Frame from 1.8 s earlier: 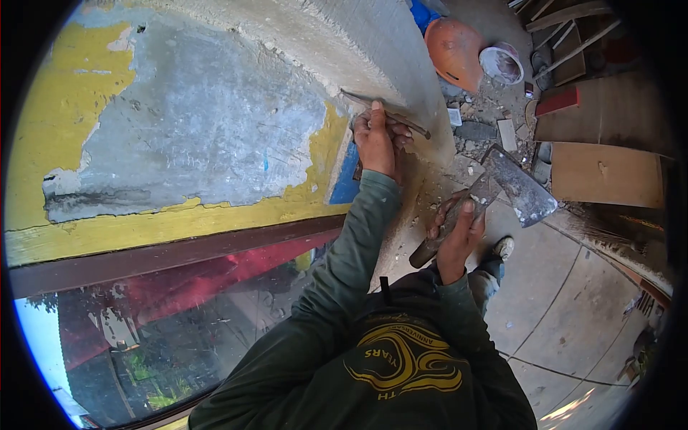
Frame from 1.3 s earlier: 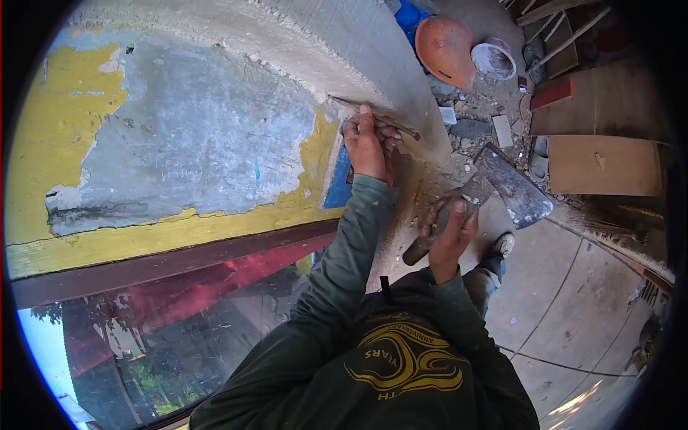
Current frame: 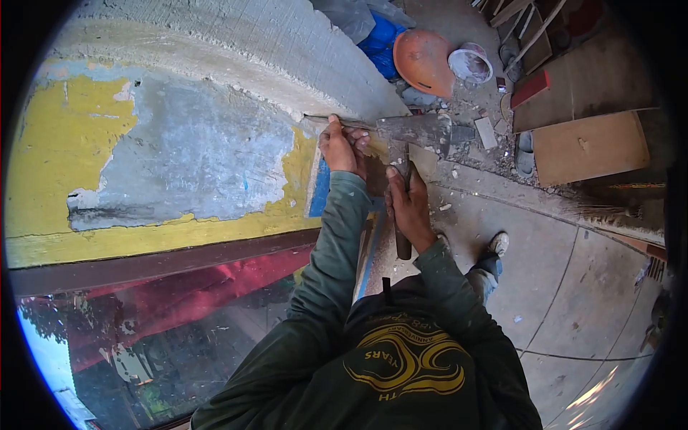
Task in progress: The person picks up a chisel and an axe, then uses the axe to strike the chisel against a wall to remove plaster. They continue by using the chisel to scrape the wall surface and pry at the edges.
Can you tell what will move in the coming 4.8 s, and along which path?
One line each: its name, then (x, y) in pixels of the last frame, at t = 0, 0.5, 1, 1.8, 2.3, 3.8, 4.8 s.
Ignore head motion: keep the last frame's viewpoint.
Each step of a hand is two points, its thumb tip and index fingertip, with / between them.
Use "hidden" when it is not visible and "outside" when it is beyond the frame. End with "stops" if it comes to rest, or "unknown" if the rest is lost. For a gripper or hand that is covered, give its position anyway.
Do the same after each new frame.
short-handled axe: (402, 157) (420, 173) (423, 188) (401, 169) (397, 162) (376, 177) (387, 168)
flat metal chisel: (340, 121) (358, 144) (339, 125) (338, 122) (334, 119) (321, 120) (318, 119)
left hand: (330, 118)/(339, 125) (345, 133)/(355, 141) (326, 119)/(338, 124) (322, 117)/(334, 123) (322, 116)/(335, 121) (312, 116)/(324, 122) (308, 117)/(324, 121)
right hand: (392, 172)/(389, 175) (407, 186)/(403, 191) (401, 199)/(398, 199) (387, 184)/(386, 182) (384, 178)/(383, 178) (370, 196)/(374, 186) (375, 187)/(379, 182)

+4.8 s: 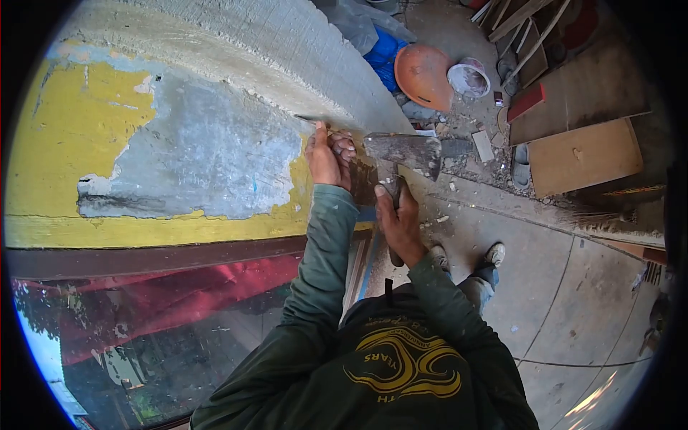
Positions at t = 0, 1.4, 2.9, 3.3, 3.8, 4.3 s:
short-handled axe: (390, 174) (392, 170) (393, 276) (353, 337) (349, 359) (351, 357)
flat metal chisel: (327, 127) (320, 126) (376, 222) (305, 185) (262, 211) (267, 147)
left hand: (317, 124)/(333, 128) (309, 122)/(324, 126) (396, 260)/(389, 242) (355, 318)/(361, 315) (352, 348)/(354, 344) (357, 344)/(357, 336)
right hand: (379, 192)/(382, 187) (382, 190)/(387, 186) (376, 229)/(367, 228) (306, 194)/(308, 176) (254, 217)/(266, 185) (254, 151)/(260, 125)

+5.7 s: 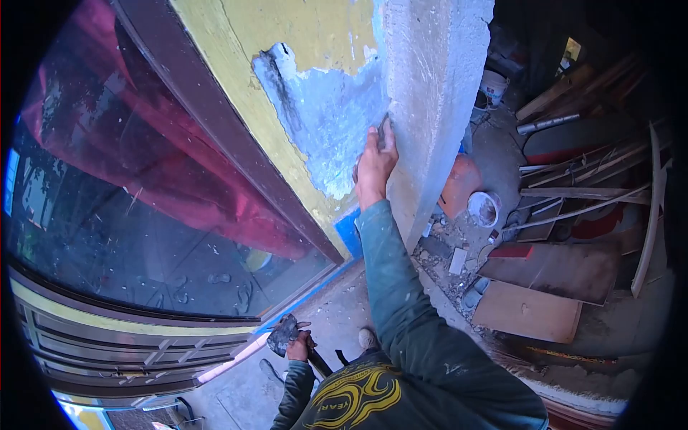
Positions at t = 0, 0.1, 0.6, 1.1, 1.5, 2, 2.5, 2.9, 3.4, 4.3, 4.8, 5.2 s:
short-handled axe: (295, 342) (296, 341) (295, 340) (295, 340) (298, 343) (302, 337) (297, 350) (278, 346) (263, 343) (283, 347) (286, 343) (288, 342)
flat metal chisel: (378, 139) (369, 141) (364, 117) (368, 148) (384, 175) (357, 198) (341, 204) (313, 215) (312, 202) (372, 185) (378, 184) (366, 181)
left hand: (307, 333)/(309, 325) (308, 331)/(309, 324) (307, 333)/(309, 326) (309, 330)/(311, 323) (313, 334)/(315, 328) (317, 329)/(318, 323) (311, 342)/(312, 337) (290, 342)/(294, 343) (276, 342)/(280, 338) (297, 343)/(300, 340) (300, 345)/(303, 343) (302, 338)/(305, 336)
right hand: (370, 132)/(385, 119) (367, 133)/(382, 119) (363, 111)/(385, 95) (368, 140)/(383, 128) (376, 169)/(387, 160) (353, 193)/(363, 179) (336, 201)/(346, 189) (305, 219)/(320, 201) (306, 206)/(313, 185) (364, 182)/(374, 173) (372, 178)/(381, 169) (357, 178)/(367, 164)

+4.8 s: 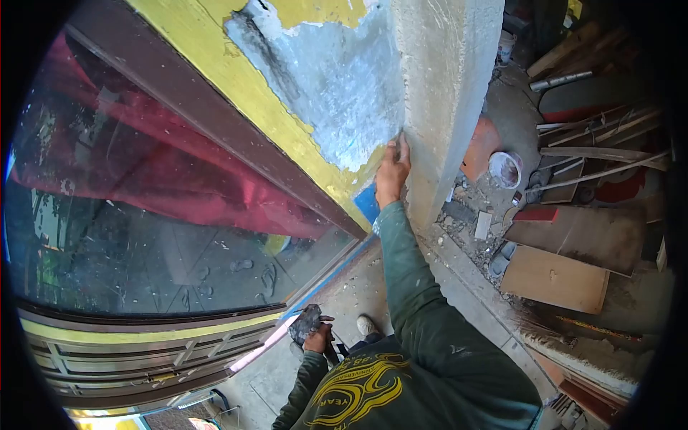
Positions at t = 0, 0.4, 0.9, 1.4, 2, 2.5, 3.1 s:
short-handled axe: (313, 330) (315, 330) (317, 323) (309, 324) (311, 326) (316, 319) (321, 309)
flat metal chisel: (397, 150) (383, 149) (284, 70) (302, 55) (362, 38) outside outside
left hand: (328, 330)/(331, 328) (329, 325)/(332, 321) (331, 318)/(334, 314) (322, 318)/(325, 313) (324, 320)/(326, 314) (331, 314)/(333, 310) (335, 303)/(340, 303)
right hand: (390, 144)/(398, 134) (373, 146)/(383, 130) (292, 83)/(299, 38) (292, 82)/(298, 34) (348, 50)/(364, 17) outside outside

